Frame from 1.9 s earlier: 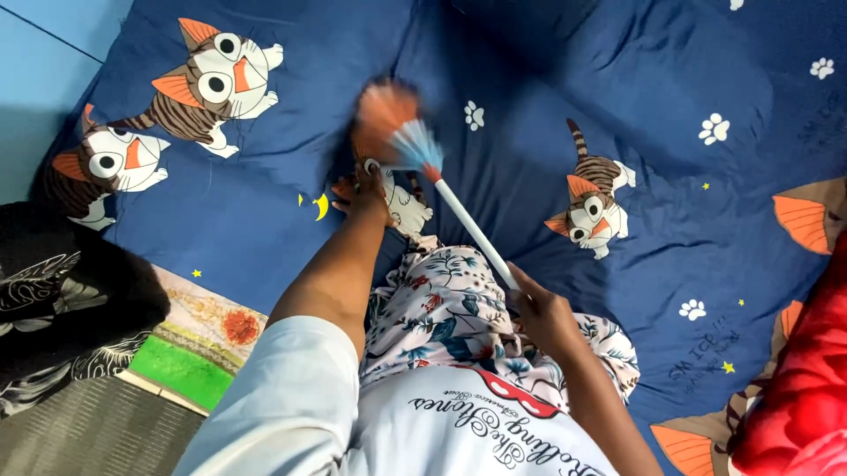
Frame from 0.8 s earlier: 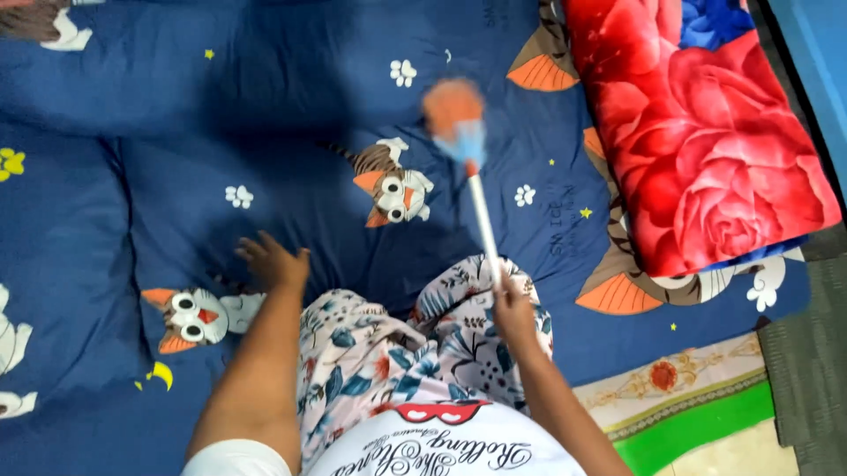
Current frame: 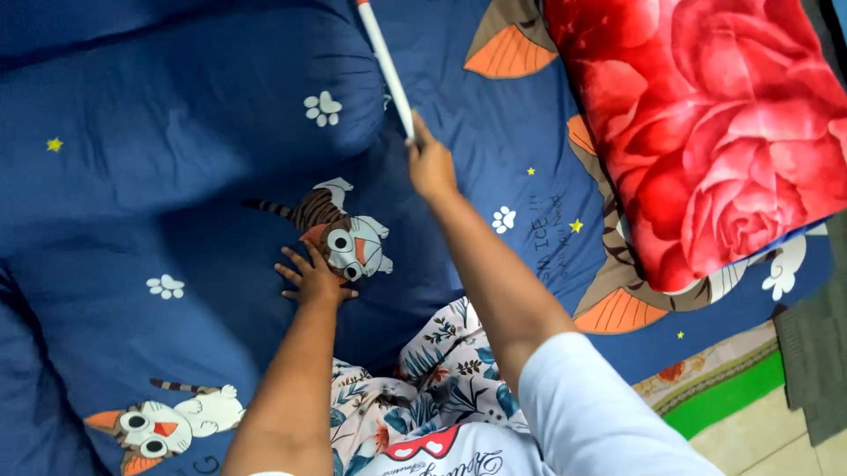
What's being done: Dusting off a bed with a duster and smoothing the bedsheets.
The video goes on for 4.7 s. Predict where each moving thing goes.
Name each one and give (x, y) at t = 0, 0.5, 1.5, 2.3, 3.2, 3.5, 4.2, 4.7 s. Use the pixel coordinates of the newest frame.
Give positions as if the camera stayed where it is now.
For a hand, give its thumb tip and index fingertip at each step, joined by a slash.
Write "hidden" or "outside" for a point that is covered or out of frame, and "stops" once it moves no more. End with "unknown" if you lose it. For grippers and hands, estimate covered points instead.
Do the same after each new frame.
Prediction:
orange and blue duster with white handle: (368, 16) (483, 178) (609, 316) (619, 317) (503, 291) (435, 325) (425, 297) (311, 334)
left hand: (357, 294)/(305, 240) (358, 291)/(306, 239) (418, 381)/(399, 333) (330, 415)/(305, 357) (356, 419)/(318, 361) (363, 420)/(321, 362) (363, 418)/(323, 379) (360, 427)/(309, 410)
right hand: (413, 143)/(417, 113) (442, 290)/(449, 276) (590, 413)/(601, 394) (632, 419)/(643, 401) (554, 367)/(554, 356) (501, 402)/(498, 378) (467, 381)/(465, 360) (403, 391)/(389, 366)

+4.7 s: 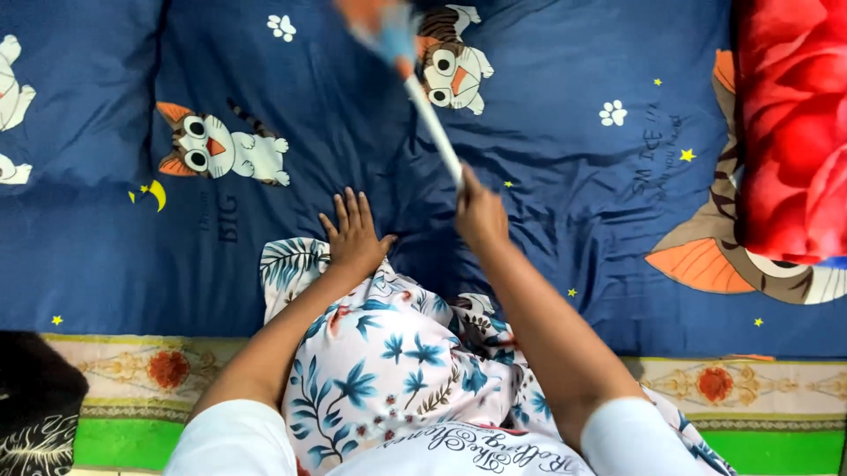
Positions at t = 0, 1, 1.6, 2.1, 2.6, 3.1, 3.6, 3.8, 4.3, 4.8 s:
orange and blue duster with white handle: (412, 82) (331, 74) (281, 175) (512, 132) (593, 121) (636, 161) (666, 172) (669, 133) (606, 181) (684, 250)
left hand: (394, 238)/(358, 192) (389, 234)/(357, 194) (265, 171)/(222, 176) (422, 175)/(396, 128) (425, 179)/(399, 134) (422, 175)/(397, 131) stops
right hand: (462, 199)/(460, 167) (399, 173)/(392, 146) (389, 236)/(376, 218) (471, 238)/(464, 251) (511, 214)/(503, 227) (544, 216)/(529, 231) (574, 212)/(553, 224) (551, 216)/(535, 225) (521, 263)/(508, 273) (557, 308)/(537, 314)

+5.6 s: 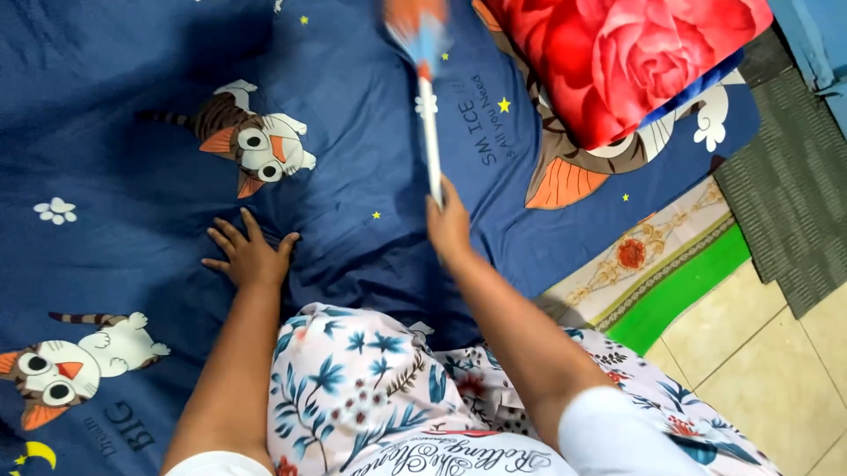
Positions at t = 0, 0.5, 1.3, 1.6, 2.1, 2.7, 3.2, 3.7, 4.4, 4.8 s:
orange and blue duster with white handle: (425, 83) (375, 124) (464, 101) (464, 101) (464, 101) (469, 95) (492, 84) stops
blue cat-print bedsheet: (318, 205) (318, 205) (322, 239) (323, 232) (327, 230) (332, 232) (332, 232) (328, 207) (299, 184) (263, 160)
left hand: (298, 235)/(242, 209) (303, 236)/(244, 202) (221, 220)/(218, 220) (205, 206)/(204, 209) (217, 219)/(194, 196) (194, 201)/(169, 174) (194, 194)/(183, 184) (167, 145)/(160, 144) (185, 163)/(179, 155) (143, 152)/(155, 154)
right hand: (431, 198)/(442, 176) (408, 232)/(414, 214) (403, 224)/(400, 205) (398, 186)/(400, 169) (438, 184)/(437, 158) (461, 171)/(488, 153) (412, 158)/(404, 132) (407, 80)/(405, 84) (388, 108)/(389, 104) (365, 67)/(374, 79)

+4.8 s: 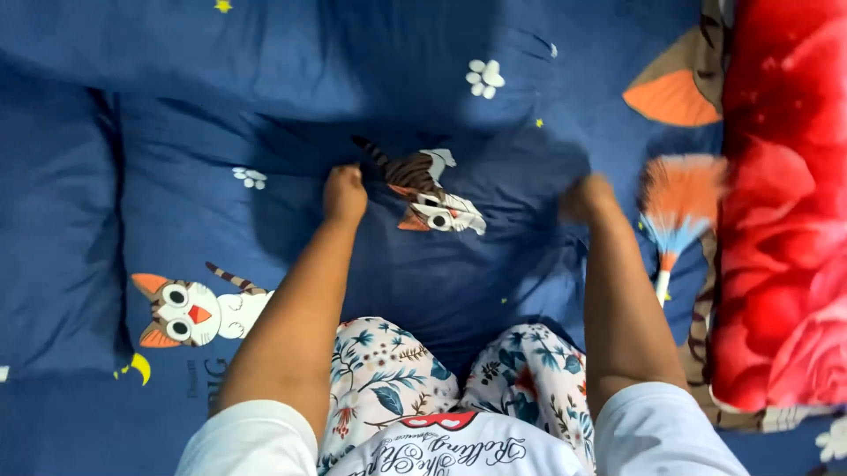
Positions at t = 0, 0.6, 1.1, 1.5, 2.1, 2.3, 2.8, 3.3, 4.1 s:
blue cat-print bolster pillow: (251, 56) (273, 47) (177, 121) (138, 188) outside stops
blue cat-print bedsheet: (443, 238) (428, 201) (428, 201) (428, 201) (429, 170) (436, 148) (445, 113) (434, 112) (436, 17)
left hand: (353, 169)/(358, 167) (280, 69)/(263, 78) (102, 49)/(81, 8) (76, 74)/(57, 68) (305, 90)/(306, 84) (307, 63)/(311, 64) (317, 41)/(312, 18) (314, 14)/(312, 4) outside
right hand: (573, 186)/(572, 195) (512, 88)/(531, 86) (307, 337)/(301, 339) (344, 339)/(331, 328) (531, 125)/(529, 117) (556, 83)/(555, 79) (547, 29)/(551, 14) (553, 2)/(554, 2) outside

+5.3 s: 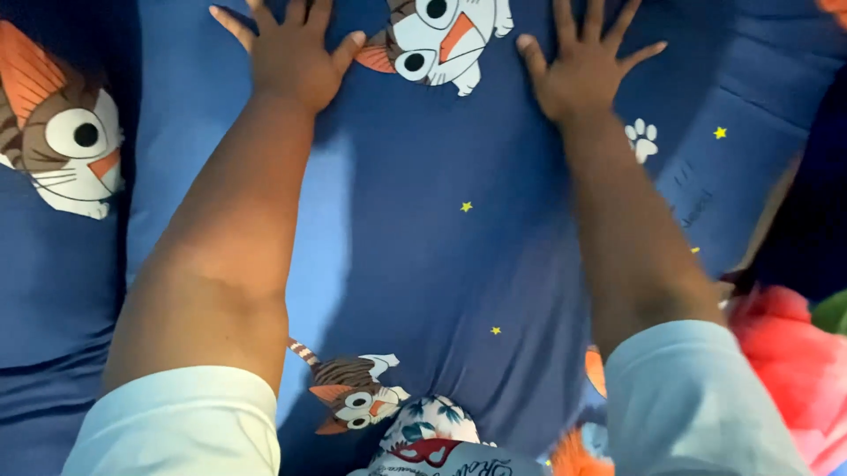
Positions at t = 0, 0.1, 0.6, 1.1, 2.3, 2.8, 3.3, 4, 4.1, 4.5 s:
blue cat-print bedsheet: (443, 231) (439, 235) (437, 216) (424, 207) (373, 103) (375, 92) (371, 64) (379, 73) (388, 81) (398, 123)
left hand: (359, 32)/outside (357, 27)/outside (345, 48)/outside (352, 53)/outside outside outside outside outside outside outside
right hand: (521, 41)/outside (518, 34)/outside (489, 45)/outside (487, 52)/outside unknown

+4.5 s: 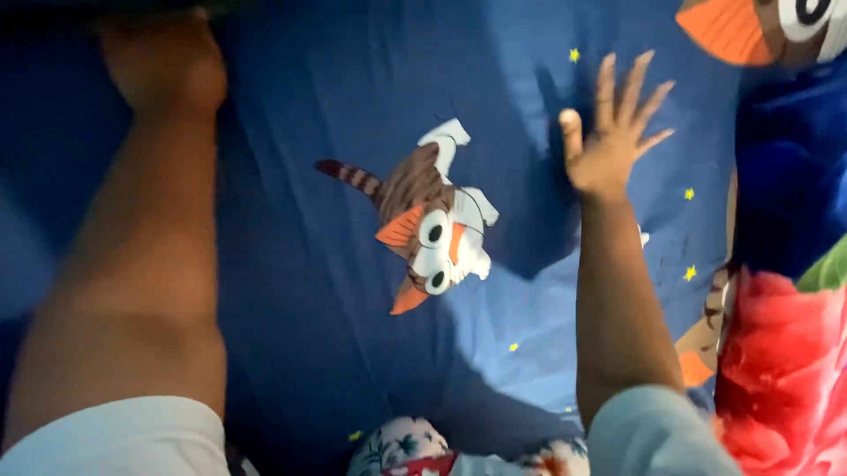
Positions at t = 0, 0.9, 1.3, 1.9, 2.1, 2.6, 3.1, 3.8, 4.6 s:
blue cat-print bedsheet: (410, 291) (466, 313) (525, 294) (557, 246) (551, 263) (506, 302) (403, 355) (342, 347) (311, 306)
left hand: (183, 5)/(165, 24) (417, 140)/(390, 76) (543, 114)/(515, 43) (535, 68)/outside (537, 59)/outside (533, 100)/(498, 33) (185, 348)/(80, 334) (177, 258)/(86, 225) (7, 137)/(5, 157)
right hand: (544, 98)/(583, 48) (528, 106)/(569, 58) (572, 96)/(607, 41) (660, 20)/outside (656, 6)/outside (540, 140)/(564, 87) (431, 195)/(443, 145) (229, 240)/(228, 175) (160, 75)/(213, 55)

